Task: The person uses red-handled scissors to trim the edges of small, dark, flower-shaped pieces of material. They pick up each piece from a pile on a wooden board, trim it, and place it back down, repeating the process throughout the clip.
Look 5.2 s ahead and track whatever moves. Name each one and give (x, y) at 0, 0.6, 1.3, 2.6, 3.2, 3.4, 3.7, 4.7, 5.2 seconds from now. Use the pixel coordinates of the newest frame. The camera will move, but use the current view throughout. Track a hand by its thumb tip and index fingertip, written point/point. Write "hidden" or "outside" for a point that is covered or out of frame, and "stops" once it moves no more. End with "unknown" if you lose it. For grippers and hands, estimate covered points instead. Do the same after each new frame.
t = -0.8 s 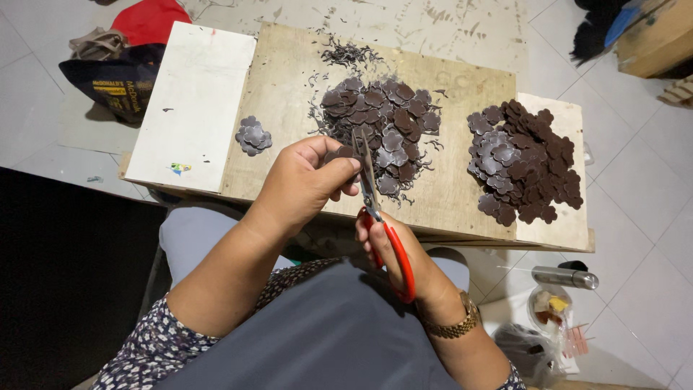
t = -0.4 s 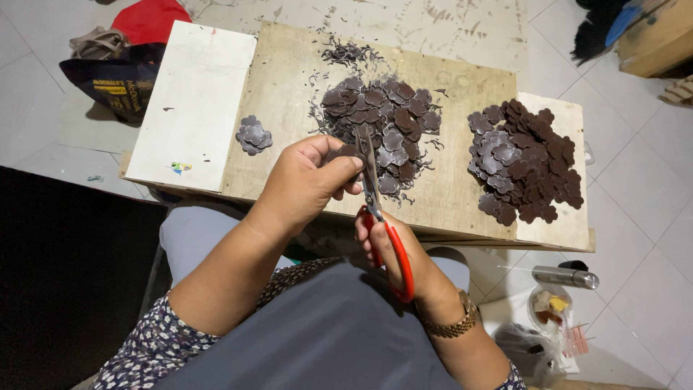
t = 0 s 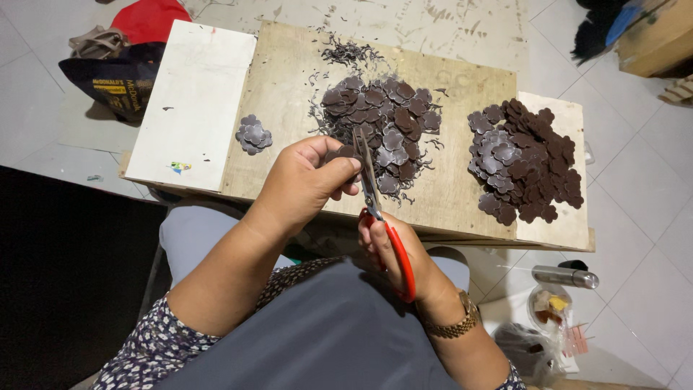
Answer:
red-handled scissors: (374, 212) (374, 212) (376, 211) (375, 211) (374, 209) (375, 213) (377, 213) (377, 214) (395, 200)
dark brown flower-shaped piece: (348, 160) (342, 155) (347, 153) (352, 151) (352, 151) (352, 155) (355, 154) (360, 162) (375, 140)
left hand: (355, 161)/(354, 163) (350, 158)/(349, 159) (350, 162)/(349, 155) (357, 159)/(353, 144) (358, 161)/(352, 144) (359, 164)/(353, 148) (357, 162)/(352, 147) (358, 167)/(351, 161) (375, 150)/(371, 144)
right hand: (376, 223)/(367, 243) (373, 223)/(367, 245) (378, 223)/(368, 242) (374, 226)/(356, 231) (374, 221)/(362, 235) (376, 225)/(364, 240) (378, 227)/(364, 240) (379, 233)/(356, 234) (402, 228)/(372, 219)

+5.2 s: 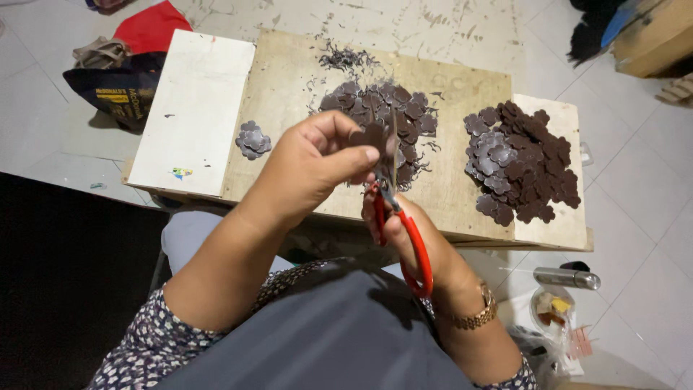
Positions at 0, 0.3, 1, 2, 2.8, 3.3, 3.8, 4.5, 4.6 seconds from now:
red-handled scissors: (390, 199) (383, 212) (371, 210) (373, 210) (374, 209) (379, 210) stops
dark brown flower-shaped piece: (369, 141) (361, 155) (354, 162) (357, 170) (352, 170) (349, 165) (345, 160) (334, 144) (343, 148)
left hand: (370, 151)/(365, 145) (360, 163)/(356, 157) (351, 166)/(350, 170) (353, 168)/(353, 168) (348, 163)/(349, 165) (347, 159)/(348, 163) (344, 154)/(343, 157) (343, 144)/(344, 136) (345, 152)/(345, 140)
right hand: (396, 226)/(369, 219) (389, 239)/(357, 233) (373, 229)/(343, 220) (377, 224)/(346, 225) (375, 220)/(364, 235) (378, 221)/(370, 237) (373, 220)/(370, 239) (374, 211)/(366, 229) (371, 218)/(361, 231)

